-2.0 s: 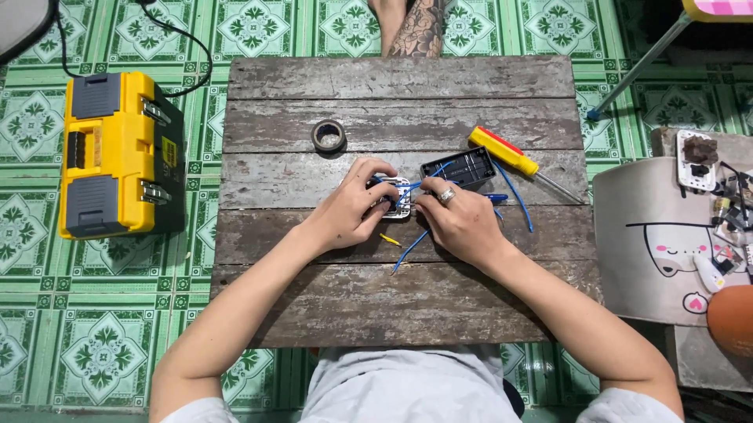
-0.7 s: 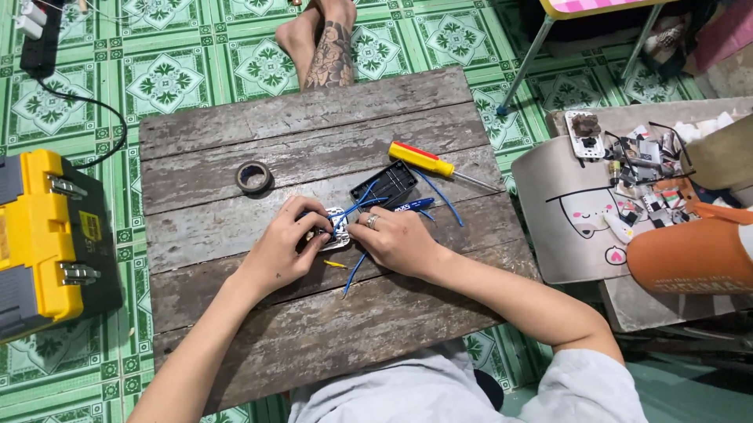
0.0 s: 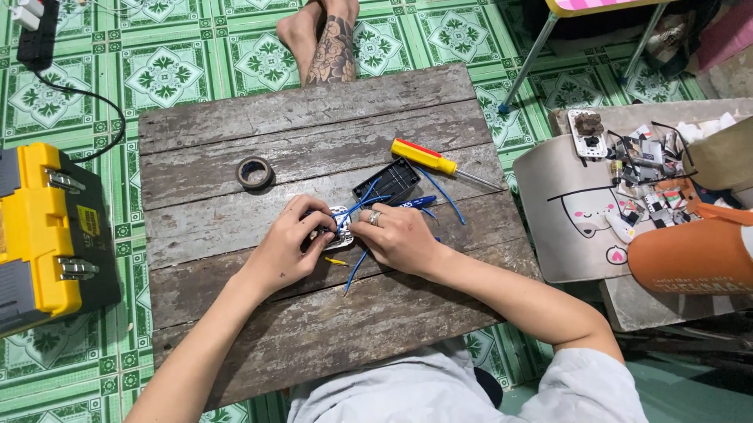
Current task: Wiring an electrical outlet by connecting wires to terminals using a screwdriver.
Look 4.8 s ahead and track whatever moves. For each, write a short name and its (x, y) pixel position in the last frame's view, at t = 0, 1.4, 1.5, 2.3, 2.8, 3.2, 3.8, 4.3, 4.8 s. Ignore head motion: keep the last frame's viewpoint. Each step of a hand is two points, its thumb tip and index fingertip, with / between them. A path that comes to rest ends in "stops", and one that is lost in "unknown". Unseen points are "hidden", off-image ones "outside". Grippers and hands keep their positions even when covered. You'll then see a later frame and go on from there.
left hand: (331, 232)/(329, 232) (340, 226)/(342, 221) (340, 226)/(342, 221) (340, 226)/(342, 221) (340, 226)/(341, 219) (339, 226)/(341, 219) (327, 230)/(330, 224) stops

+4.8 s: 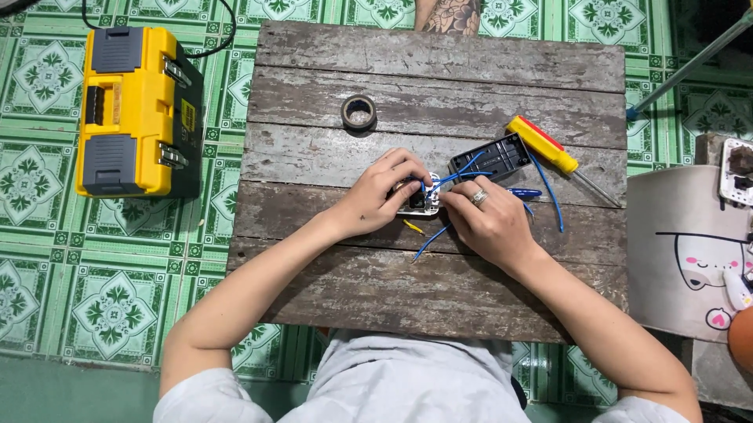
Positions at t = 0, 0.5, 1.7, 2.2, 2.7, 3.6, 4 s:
left hand: (419, 180)/(427, 184) (418, 179)/(428, 182) (417, 185)/(426, 187) (422, 189)/(437, 178) (422, 189)/(440, 173) (424, 188)/(438, 176) (425, 188)/(436, 178)

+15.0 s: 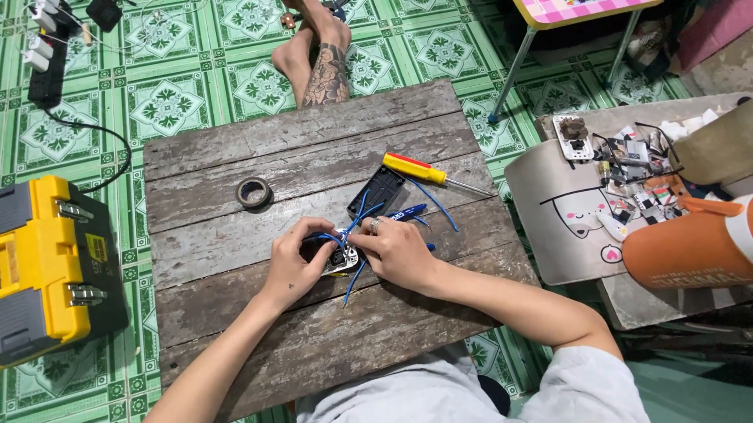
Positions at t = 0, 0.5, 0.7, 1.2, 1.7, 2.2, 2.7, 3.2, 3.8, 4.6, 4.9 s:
left hand: (334, 244)/(334, 229) (331, 245)/(333, 226) (332, 241)/(331, 230) (333, 242)/(328, 243) (331, 240)/(324, 250) (330, 244)/(329, 232) (329, 244)/(331, 236) (330, 244)/(334, 232) (329, 241)/(336, 233) (331, 251)/(340, 239) (329, 253)/(338, 241)

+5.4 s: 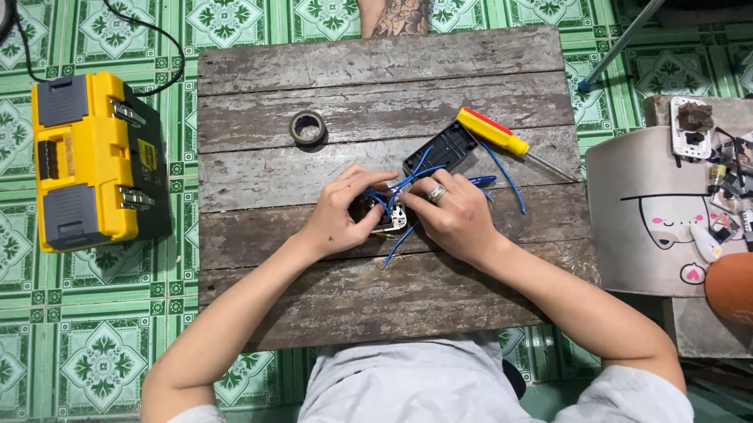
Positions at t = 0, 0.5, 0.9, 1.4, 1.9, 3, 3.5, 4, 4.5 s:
pair of blue lead wires: (412, 177) (412, 177) (411, 177) (413, 174) (412, 174) (409, 177) (411, 176) (408, 165) (407, 163)
left hand: (381, 203)/(397, 175) (382, 208)/(392, 170) (381, 209)/(392, 173) (383, 207)/(392, 170) (380, 204)/(391, 167) (381, 207)/(391, 171) (381, 207)/(388, 184) (377, 214)/(391, 182) (374, 208)/(386, 189)
right hand: (410, 191)/(405, 197) (411, 189)/(408, 198) (410, 189)/(405, 195) (408, 191)/(406, 195) (411, 187)/(403, 186) (406, 194)/(405, 194) (407, 197)/(405, 198) (422, 182)/(403, 176) (418, 195)/(410, 195)

